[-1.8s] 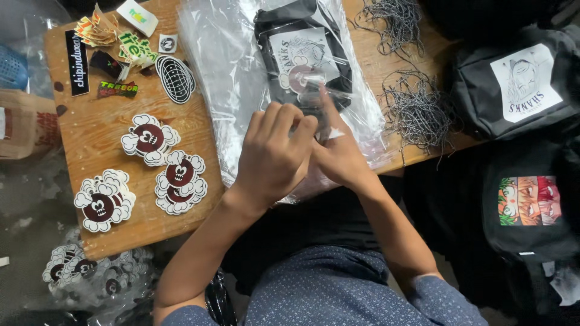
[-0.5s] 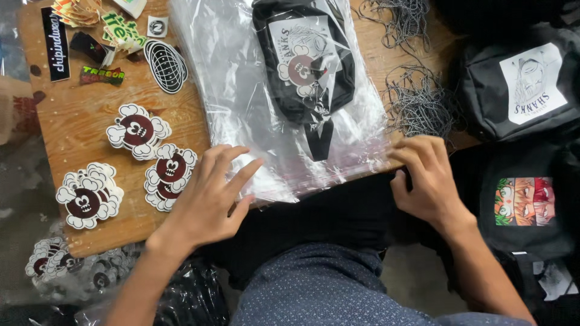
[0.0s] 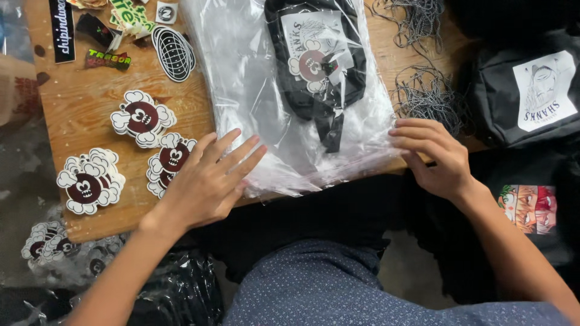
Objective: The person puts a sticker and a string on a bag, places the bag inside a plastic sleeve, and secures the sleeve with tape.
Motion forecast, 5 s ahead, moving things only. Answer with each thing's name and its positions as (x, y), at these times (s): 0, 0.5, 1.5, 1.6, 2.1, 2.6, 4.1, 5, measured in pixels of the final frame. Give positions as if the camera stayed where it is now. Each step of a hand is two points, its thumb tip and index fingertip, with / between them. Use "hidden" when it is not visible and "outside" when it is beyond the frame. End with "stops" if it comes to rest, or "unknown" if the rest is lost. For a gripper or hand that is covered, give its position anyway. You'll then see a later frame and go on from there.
clear plastic sleeve: (290, 86) (290, 87) (288, 90) (291, 89) (287, 87) (292, 87) (277, 57) (274, 46)
left hand: (243, 180)/(267, 149) (265, 206)/(269, 144) (250, 200)/(277, 147) (253, 196)/(276, 140) (258, 162)/(269, 142) (256, 167)/(275, 145) (243, 91)/(202, 65) (217, 60)/(217, 73)
right hand: (396, 148)/(391, 146) (416, 105)/(420, 112) (416, 116)/(429, 121) (412, 98)/(426, 103) (414, 130)/(418, 128) (376, 140)/(368, 118) (358, 63)/(372, 60) (350, 62)/(349, 63)

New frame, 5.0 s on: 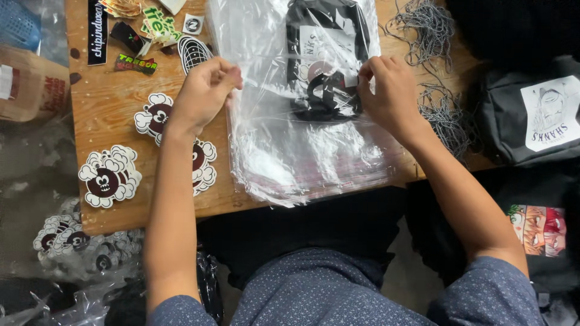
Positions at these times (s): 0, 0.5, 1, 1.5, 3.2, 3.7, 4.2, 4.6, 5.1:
black pouch with Shanks print: (328, 59) (328, 59) (326, 58) (324, 60) (386, 34) outside outside outside outside
clear plastic sleeve: (295, 59) (293, 59) (291, 62) (292, 63) (368, 39) outside outside outside outside
left hand: (242, 69)/(240, 81) (227, 47)/(230, 62) (220, 100)/(227, 108) (225, 103)/(224, 112) (204, 63)/(178, 19) outside outside outside outside
right hand: (364, 77)/(364, 78) (364, 80)/(364, 79) (360, 78)/(363, 79) (361, 79)/(364, 78) outside (121, 284)/(119, 251) outside outside outside/(89, 299)

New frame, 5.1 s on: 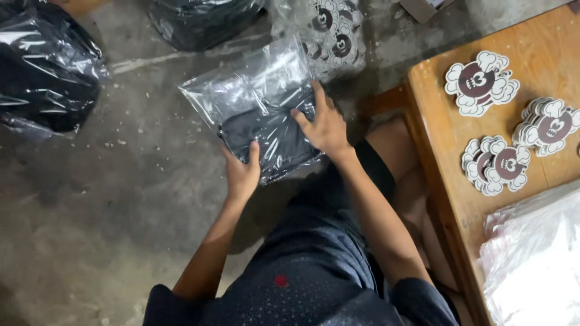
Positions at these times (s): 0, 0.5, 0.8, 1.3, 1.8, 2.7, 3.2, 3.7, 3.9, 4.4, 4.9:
black pouch with Shanks print: (272, 134) (286, 132) (303, 135) (530, 235) hidden hidden hidden hidden hidden hidden hidden
clear plastic sleeve: (258, 110) (275, 109) (293, 112) (544, 211) hidden hidden hidden hidden hidden hidden hidden
left hand: (256, 140)/(227, 138) (264, 132)/(238, 135) (243, 130)/(215, 136) outside outside outside outside outside outside outside outside
right hand: (294, 111)/(313, 83) (302, 107)/(325, 80) (323, 115)/(349, 84) outside outside outside outside outside outside outside outside

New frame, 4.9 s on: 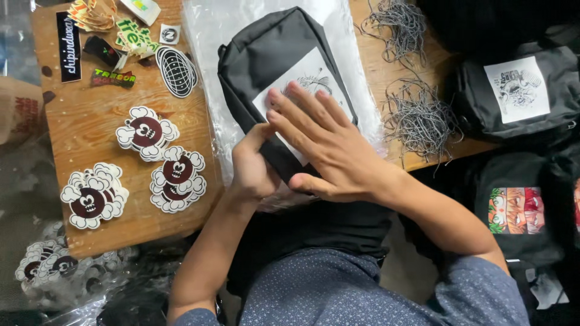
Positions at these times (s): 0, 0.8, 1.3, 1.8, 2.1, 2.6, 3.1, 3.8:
black pouch with Shanks print: (288, 95) (305, 115) (306, 119) (307, 110) (300, 89) (296, 95) (296, 104) (296, 104)
grey braided string: hidden hidden hidden hidden hidden hidden (418, 107) (459, 107)
left hand: (277, 122)/(293, 106) (298, 128)/(303, 114) (298, 128)/(302, 111) (294, 116)/(298, 101) (287, 77)/(278, 77) (274, 96)/(239, 76) (399, 106)/(400, 103) (444, 107)/(449, 108)
right hand: (289, 187)/(272, 110) (345, 62)/(353, 59) (371, 22)/(367, 48) (358, 45)/(357, 41) (327, 126)/(332, 91) (327, 110)/(352, 99) (422, 105)/(423, 101) (477, 111)/(472, 111)

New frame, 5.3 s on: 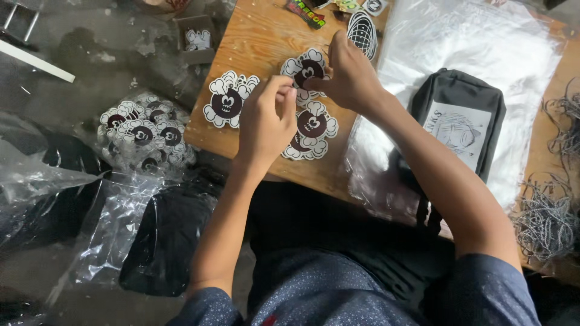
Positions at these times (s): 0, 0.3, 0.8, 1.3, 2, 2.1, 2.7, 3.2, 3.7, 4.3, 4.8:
skull and crossbones sticker tag: (308, 74) (316, 69) (424, 81) (505, 95) (470, 103) (470, 103) (487, 100) (480, 96) (484, 102) (496, 109) (516, 127)
grey braided string: (313, 83) (338, 65) (496, 76) (572, 86) (513, 103) (509, 105) (502, 104) (499, 99) (491, 143) (537, 113) (568, 119)
left hand: (291, 90)/(293, 85) (292, 82)/(295, 76) (427, 85)/(418, 71) (517, 95)/(513, 92) (476, 105)/(481, 103) (477, 105)/(482, 105) (486, 107)/(499, 98) (480, 103)/(496, 92) (477, 107)/(494, 96) (477, 115)/(499, 105) (482, 129)/(505, 101)
right hand: (304, 86)/(335, 56) (315, 80)/(344, 58) (440, 78)/(475, 89) (577, 79)/(565, 99) (514, 98)/(513, 98) (507, 99)/(508, 101) (495, 103)/(501, 97) (511, 99)/(508, 91) (491, 114)/(492, 99) (576, 102)/(569, 100) outside

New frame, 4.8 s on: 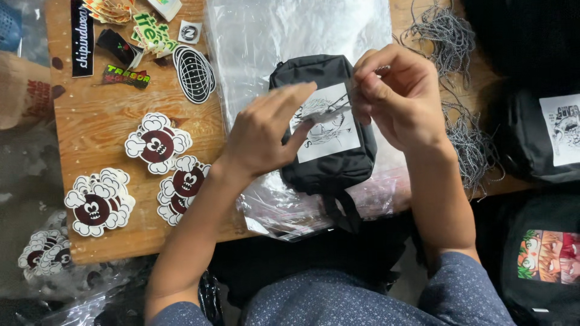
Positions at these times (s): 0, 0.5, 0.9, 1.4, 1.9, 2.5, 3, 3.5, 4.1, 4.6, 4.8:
skull and crossbones sticker tag: (324, 115) (372, 165) (366, 175) (367, 180) (367, 199) (368, 206) (364, 203) stops
grey braided string: (352, 92) (402, 162) (360, 194) (345, 209) (345, 210) (360, 189) (355, 185) (361, 183) (355, 188) (350, 185) (349, 183)
left hand: (314, 120)/(313, 87) (317, 198)/(340, 190) (340, 203)/(348, 200) (335, 214)/(338, 216) (324, 205)/(330, 205) (357, 191)/(355, 192) (353, 181)/(352, 184) (360, 183)/(356, 180) (363, 189)/(336, 185) (358, 193)/(338, 181) (351, 192)/(349, 177)
right hand: (366, 81)/(363, 77) (410, 153)/(413, 158) (365, 201)/(360, 202) (355, 214)/(356, 220) (370, 208)/(365, 199) (367, 185)/(368, 173) (353, 187)/(353, 176) (366, 178)/(366, 170) (355, 192)/(352, 186) (355, 184)/(351, 174) (352, 187)/(356, 172)

